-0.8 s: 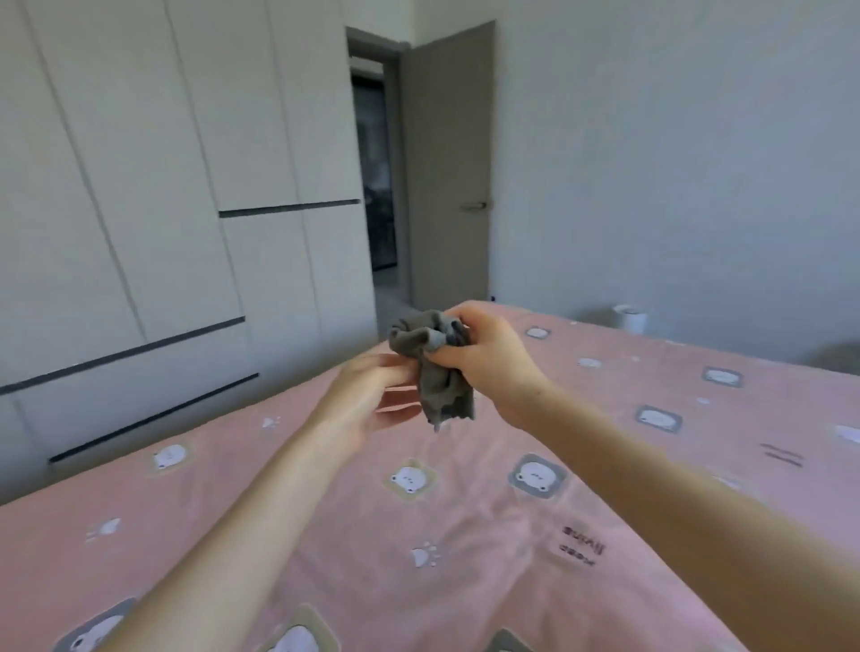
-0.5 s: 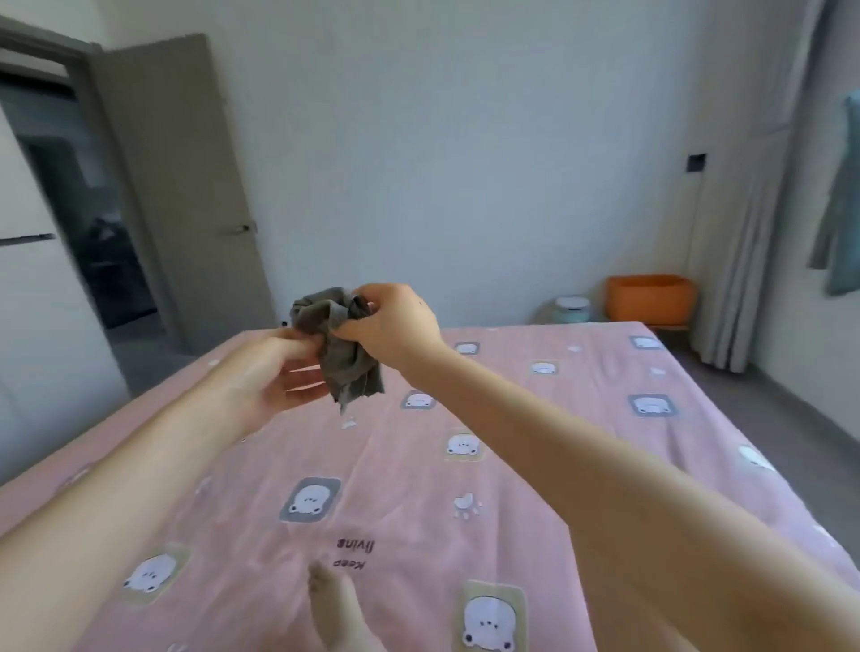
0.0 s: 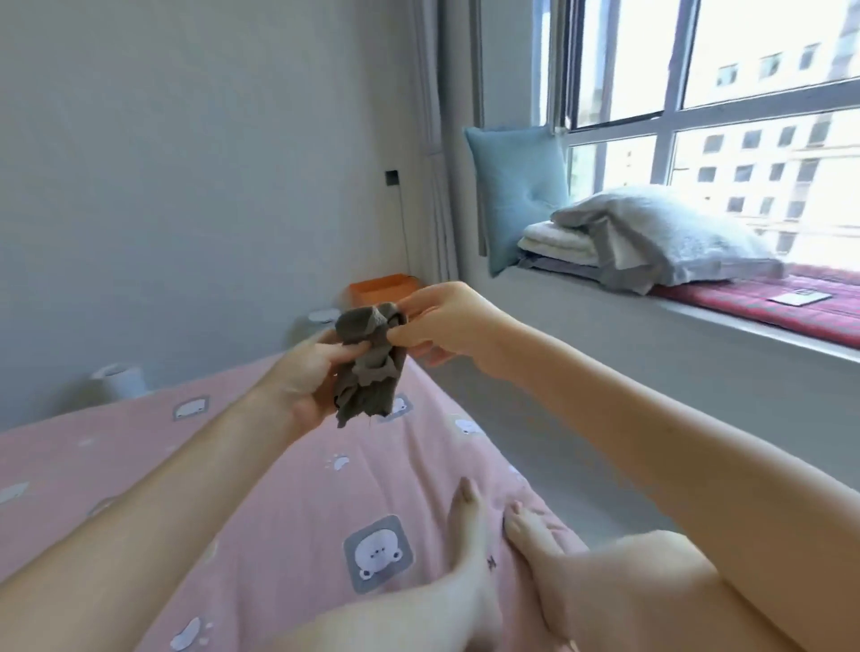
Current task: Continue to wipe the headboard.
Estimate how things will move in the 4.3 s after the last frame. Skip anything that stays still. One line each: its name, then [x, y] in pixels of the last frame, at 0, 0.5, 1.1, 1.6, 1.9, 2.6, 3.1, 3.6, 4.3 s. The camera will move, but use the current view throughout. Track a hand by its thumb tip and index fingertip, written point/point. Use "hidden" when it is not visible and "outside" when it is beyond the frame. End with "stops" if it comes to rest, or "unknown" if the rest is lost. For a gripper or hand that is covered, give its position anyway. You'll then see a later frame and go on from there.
gray cloth rag: [370, 362] [608, 355] outside outside outside outside outside outside [707, 180]
left hand: [372, 346]/[385, 327] [614, 342]/[605, 324] outside outside outside outside outside outside [704, 182]/[698, 177]
right hand: [391, 337]/[388, 324] [811, 334]/[802, 335] outside outside outside outside outside outside [704, 172]/[710, 172]

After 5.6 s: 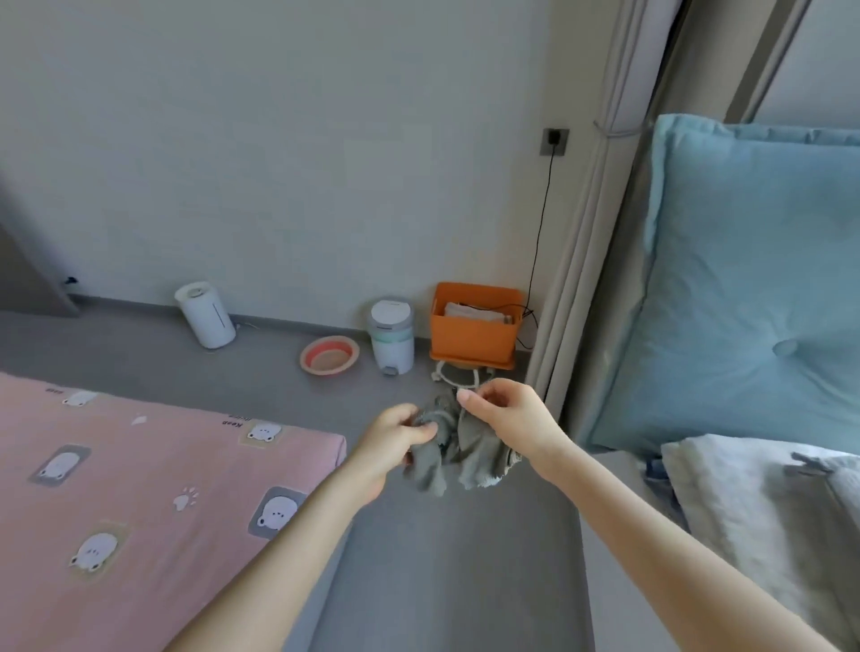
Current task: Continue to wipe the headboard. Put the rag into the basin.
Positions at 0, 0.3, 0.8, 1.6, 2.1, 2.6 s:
gray cloth rag: [460, 441] [413, 358] [381, 276] [335, 281] [336, 343] [349, 362]
left hand: [436, 429]/[432, 429] [408, 337]/[408, 331] [378, 254]/[374, 252] [339, 284]/[344, 279] [308, 342]/[310, 336] [307, 364]/[309, 360]
right hand: [456, 389]/[471, 407] [420, 330]/[429, 333] [391, 271]/[388, 274] [333, 281]/[333, 286] [342, 343]/[340, 343] [351, 352]/[351, 354]

